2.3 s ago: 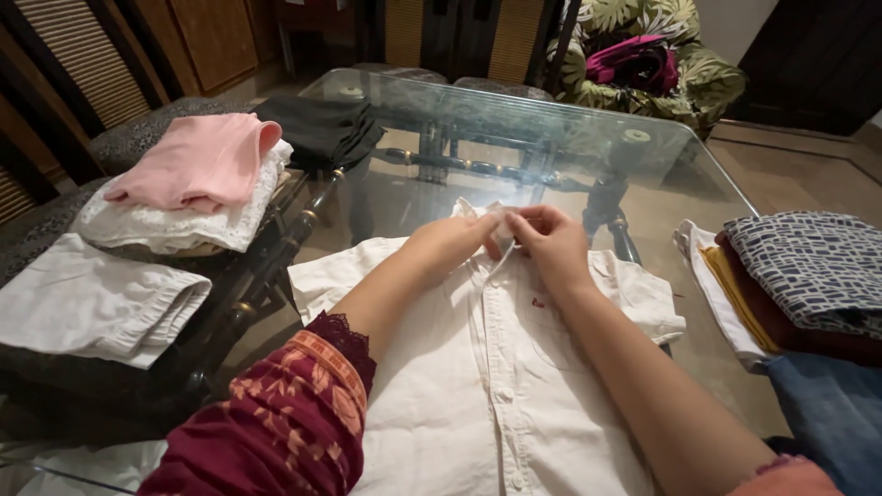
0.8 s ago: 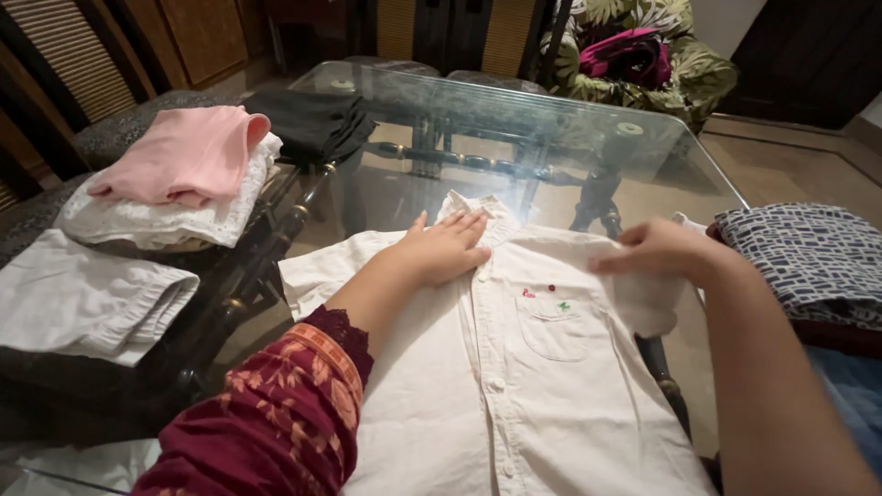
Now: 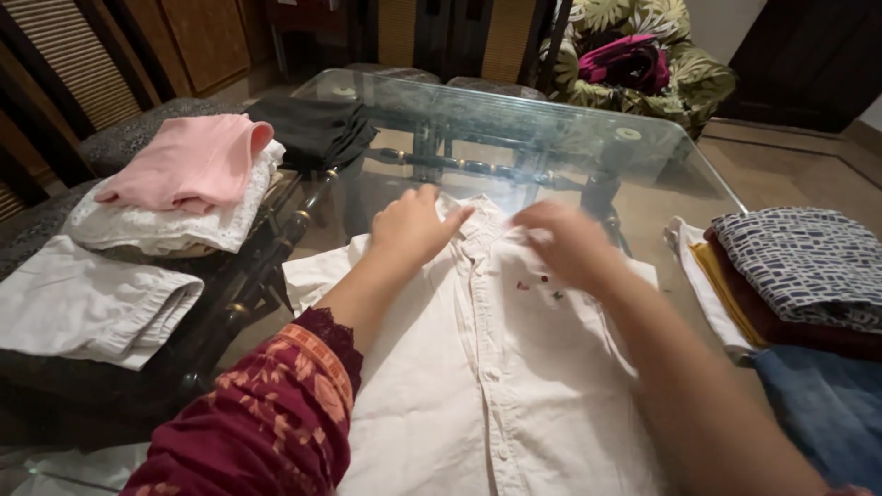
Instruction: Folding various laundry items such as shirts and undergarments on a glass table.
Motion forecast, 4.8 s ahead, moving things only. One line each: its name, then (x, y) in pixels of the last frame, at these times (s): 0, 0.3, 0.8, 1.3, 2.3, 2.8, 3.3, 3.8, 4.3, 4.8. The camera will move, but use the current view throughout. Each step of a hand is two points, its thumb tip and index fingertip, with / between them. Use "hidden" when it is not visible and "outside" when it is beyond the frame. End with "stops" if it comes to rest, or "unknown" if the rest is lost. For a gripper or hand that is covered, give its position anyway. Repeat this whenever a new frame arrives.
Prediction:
white short-sleeved button-up shirt: (489, 361) (485, 353) (488, 357) (484, 356) (485, 351) (484, 344) (476, 346) (481, 320) (475, 316) (488, 338)
left hand: (468, 215)/(439, 192) (454, 221)/(432, 212) (488, 228)/(458, 237) (453, 233)/(433, 210) (442, 229)/(407, 216) (349, 219)/(341, 198) (455, 251)/(455, 233) (464, 223)/(468, 191) (450, 336)/(449, 284) (389, 351)/(381, 314)
right hand: (532, 238)/(518, 229) (475, 259)/(475, 235) (477, 260)/(482, 235) (465, 269)/(463, 238) (454, 265)/(464, 219) (455, 263)/(459, 226) (466, 254)/(474, 220) (472, 225)/(484, 193) (502, 332)/(512, 283) (564, 410)/(561, 383)

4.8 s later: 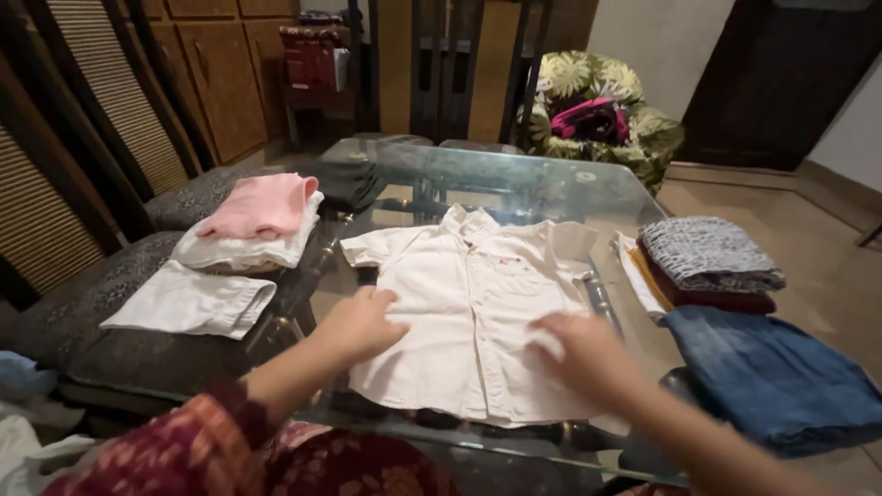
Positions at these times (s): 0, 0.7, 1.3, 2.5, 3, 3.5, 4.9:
white short-sleeved button-up shirt: (475, 314) (475, 298) (482, 298) (483, 303) (479, 309) (475, 307) (658, 235)
left hand: (402, 328)/(395, 305) (385, 343)/(378, 317) (420, 297)/(419, 294) (459, 290)/(459, 257) (425, 256)/(435, 244) (362, 247)/(348, 238) (543, 188)/(565, 131)
right hand: (528, 348)/(527, 334) (460, 374)/(465, 362) (449, 389)/(456, 384) unknown

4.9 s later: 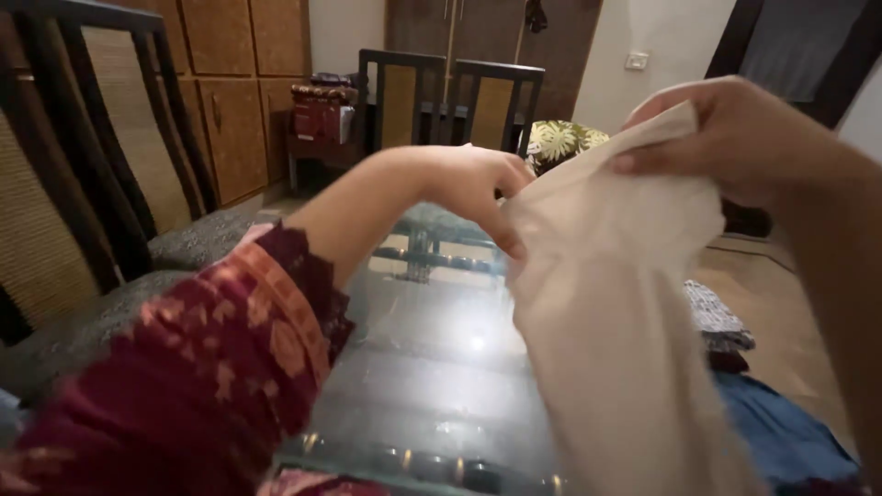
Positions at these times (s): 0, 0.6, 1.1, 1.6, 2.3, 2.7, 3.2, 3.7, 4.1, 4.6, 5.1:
white short-sleeved button-up shirt: (620, 303) (554, 231) (526, 260) (512, 216) (484, 385) (478, 371) (482, 377) (485, 383) (476, 381) (478, 389) (484, 389)
left hand: (522, 260)/(541, 214) (485, 123)/(465, 32) (490, 90)/(477, 82) (468, 206)/(482, 171) (438, 334)/(433, 332) (445, 295)/(432, 299) (455, 312)/(440, 306) (486, 327)/(487, 322) (490, 334)/(478, 311) (498, 343)/(481, 316) (508, 351)/(503, 327)
right hand: (621, 171)/(629, 154) (719, 174)/(711, 170) (635, 175)/(613, 188) (590, 244)/(596, 232) (535, 318)/(536, 322) (504, 327)/(520, 319) (521, 324)/(526, 324) (527, 323)/(535, 333) (509, 333)/(533, 344) (518, 364)/(538, 372) (543, 379)/(551, 373)

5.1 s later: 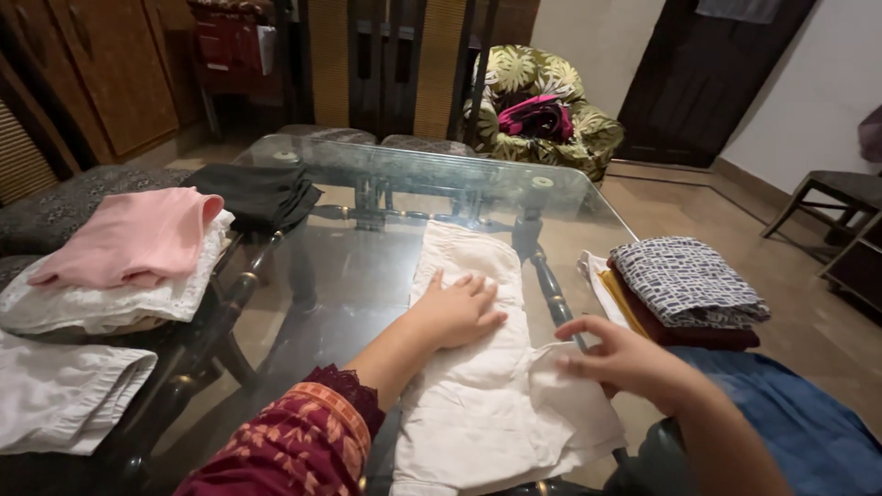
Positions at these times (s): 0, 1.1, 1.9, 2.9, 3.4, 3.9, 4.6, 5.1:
white short-sleeved button-up shirt: (475, 365) (470, 352) (460, 351) (467, 306) (466, 301) (474, 330) (483, 288) (487, 292)
left hand: (504, 318)/(493, 285) (516, 340)/(501, 296) (408, 381)/(439, 364) (436, 312)/(432, 318) (432, 323)/(427, 285) (437, 343)/(449, 331) (439, 264)/(427, 290) (439, 269)/(429, 277)
right hand: (556, 359)/(559, 344) (527, 485)/(482, 432) (518, 467)/(484, 461) (503, 337)/(527, 287) (498, 382)/(483, 347) (512, 402)/(484, 380) (518, 277)/(525, 260) (549, 276)/(555, 257)

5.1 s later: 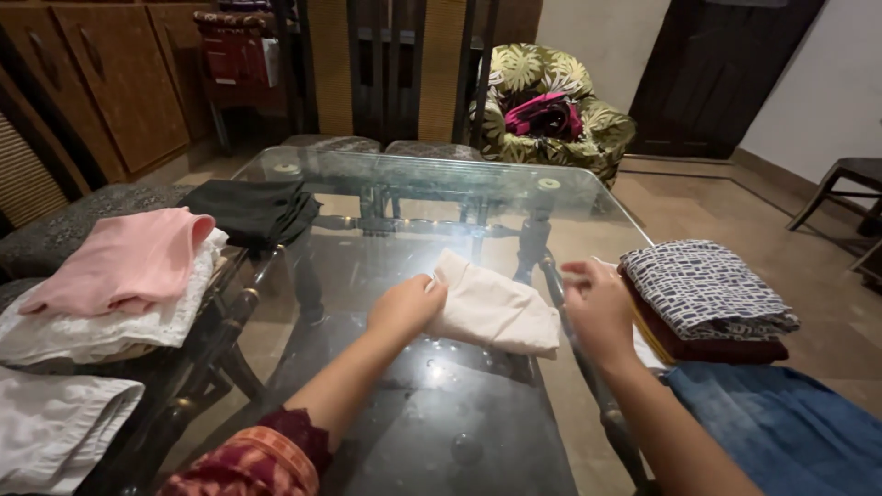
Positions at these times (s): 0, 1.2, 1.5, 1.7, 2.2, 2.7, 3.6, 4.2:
white short-sleeved button-up shirt: (493, 306) (499, 326) (498, 326) (488, 319) (490, 320) (492, 308) (516, 327) (530, 333)
left hand: (441, 284)/(431, 291) (462, 276)/(450, 277) (459, 276)/(447, 281) (458, 277)/(445, 284) (453, 273)/(441, 279) (471, 314)/(481, 291) (485, 280)/(462, 276) (490, 324)/(476, 339)
right hand: (560, 288)/(566, 267) (546, 303)/(558, 302) (547, 305)/(553, 294) (504, 349)/(522, 341) (536, 379)/(541, 375) (508, 338)/(498, 322) (558, 288)/(561, 279) (575, 301)/(580, 292)

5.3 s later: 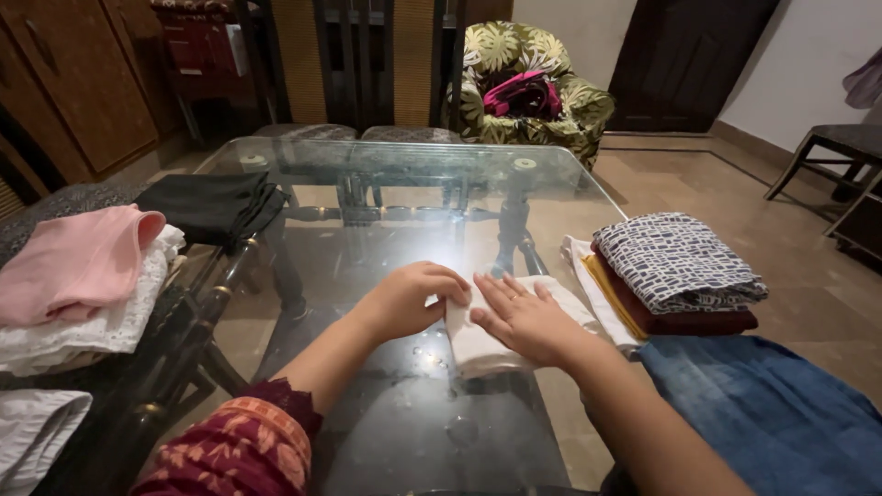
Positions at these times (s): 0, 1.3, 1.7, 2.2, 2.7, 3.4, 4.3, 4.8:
white short-sleeved button-up shirt: (507, 327) (473, 271) (622, 210) (658, 254) (627, 247) hidden hidden hidden
left hand: (448, 301)/(463, 294) (440, 256)/(431, 237) (588, 159)/(596, 177) (632, 230)/(582, 207) (616, 242)/(606, 208) (406, 315)/(399, 274) outside outside
right hand: (477, 319)/(480, 276) (483, 326)/(482, 251) (652, 157)/(634, 168) (681, 229)/(692, 246) (618, 251)/(601, 221) (430, 301)/(425, 254) outside outside

